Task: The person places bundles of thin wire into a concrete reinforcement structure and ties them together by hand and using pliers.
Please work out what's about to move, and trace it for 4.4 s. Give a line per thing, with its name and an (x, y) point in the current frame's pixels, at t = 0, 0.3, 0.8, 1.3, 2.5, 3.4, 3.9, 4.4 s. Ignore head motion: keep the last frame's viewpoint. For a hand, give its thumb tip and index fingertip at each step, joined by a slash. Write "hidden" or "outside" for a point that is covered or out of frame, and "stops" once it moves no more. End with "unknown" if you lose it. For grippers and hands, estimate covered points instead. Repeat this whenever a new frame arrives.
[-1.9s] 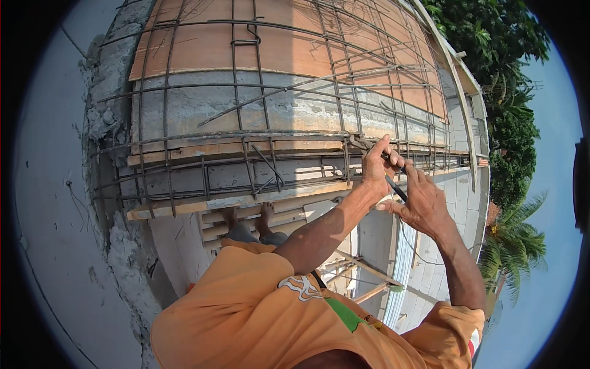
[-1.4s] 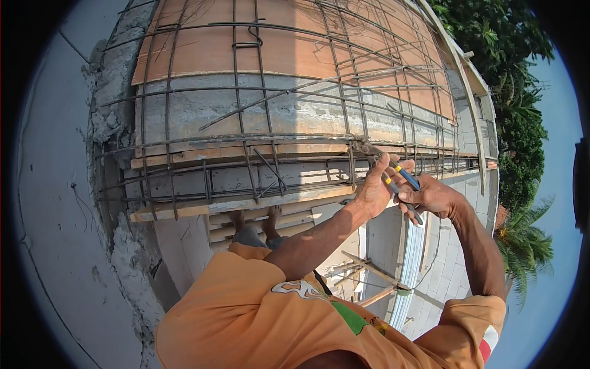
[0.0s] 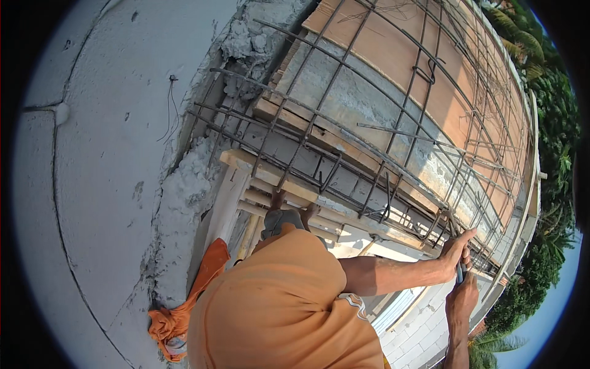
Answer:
blue-handled pliers: (459, 254) (456, 251) (457, 254) (453, 252) (454, 255) (442, 247) (440, 252) (443, 253)
thin tie wire strand: hidden (450, 313) (451, 329) (440, 319) hidden hidden (432, 303) (434, 300)
left hand: (472, 229)/(465, 243) (471, 232)/(463, 249) (471, 229)/(464, 246) (466, 228)/(460, 240) (463, 229)/(459, 242) (462, 227)/(453, 238) (455, 219)/(447, 236) (463, 220)/(455, 233)
right hand: (460, 280)/(465, 273) (455, 276)/(443, 284) (459, 285)/(462, 280) (478, 280)/(442, 280) (451, 277)/(464, 267) (435, 284)/(442, 274) (436, 282)/(437, 273) (443, 282)/(431, 279)

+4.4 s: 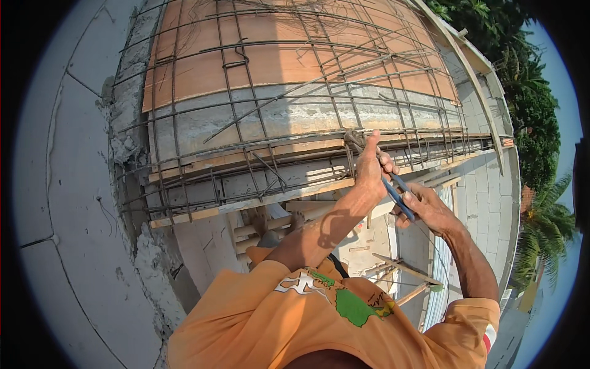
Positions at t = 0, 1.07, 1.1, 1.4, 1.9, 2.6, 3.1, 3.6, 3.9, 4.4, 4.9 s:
blue-handled pliers: (380, 172) (374, 167) (377, 168) (372, 168) (403, 156) (347, 153) (314, 121) (364, 165) (386, 159) (403, 147) (407, 159)
thin tie wire strand: (410, 217) (407, 215) (409, 217) (394, 224) (416, 216) (388, 233) (409, 203) (382, 219) (389, 228) (425, 183) (448, 178)
left hand: (372, 129)/(379, 145) (367, 130)/(376, 149) (369, 129)/(378, 147) (370, 128)/(373, 153) (401, 124)/(407, 134) (346, 128)/(342, 110) (321, 91)/(313, 86) (397, 154)/(380, 135) (419, 130)/(400, 127) (426, 141)/(414, 129) (419, 156)/(417, 138)
right hand: (399, 196)/(394, 201) (391, 191)/(390, 204) (392, 193)/(391, 206) (379, 201)/(388, 194) (408, 189)/(400, 189) (374, 222)/(393, 189) (406, 193)/(409, 183) (370, 199)/(393, 174) (369, 207)/(392, 182) (425, 178)/(420, 172) (450, 170)/(442, 171)

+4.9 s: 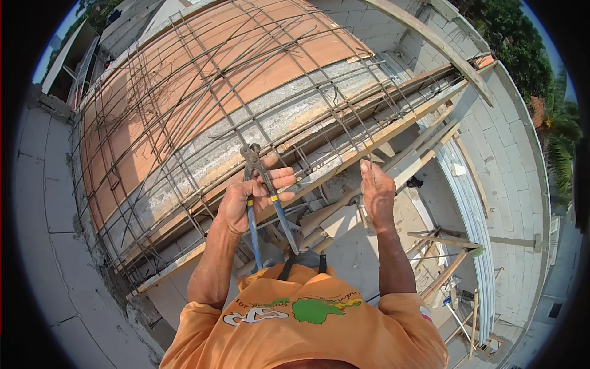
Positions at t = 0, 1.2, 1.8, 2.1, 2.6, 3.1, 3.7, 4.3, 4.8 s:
blue-handled pliers: (262, 193) (157, 186) stops
thin tie wire strand: (371, 173) (323, 141) (319, 148) (320, 148) (310, 141) (306, 143) (274, 130) (267, 127) (252, 123)
left hand: (262, 189)/(275, 156) (174, 164)/(161, 155) (233, 130)/(231, 118) (224, 131)/(227, 121) (225, 125)/(229, 119) (228, 125)/(229, 125) (226, 121)/(227, 120) (230, 126)/(226, 114) (247, 125)/(243, 118)
right hand: (365, 163)/(361, 166) (325, 145)/(312, 123) (316, 148)/(313, 131) (315, 147)/(309, 132) (301, 139)/(303, 133) (301, 141)/(302, 135) (258, 130)/(260, 123) (253, 126)/(256, 121) (250, 122)/(249, 119)

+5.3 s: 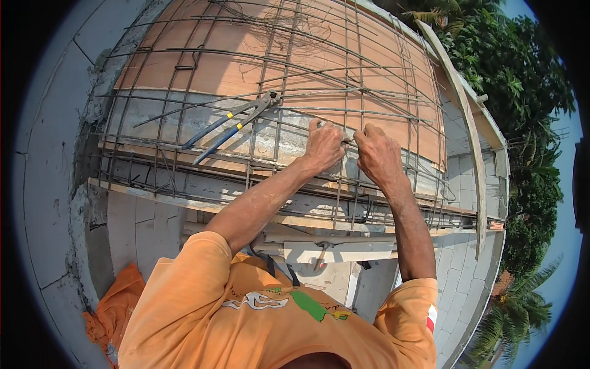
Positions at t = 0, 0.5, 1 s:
thin tie wire strand: (355, 140) (350, 149) (340, 119)
right hand: (363, 146)/(362, 140) (356, 162)/(359, 159) (326, 110)/(329, 100)

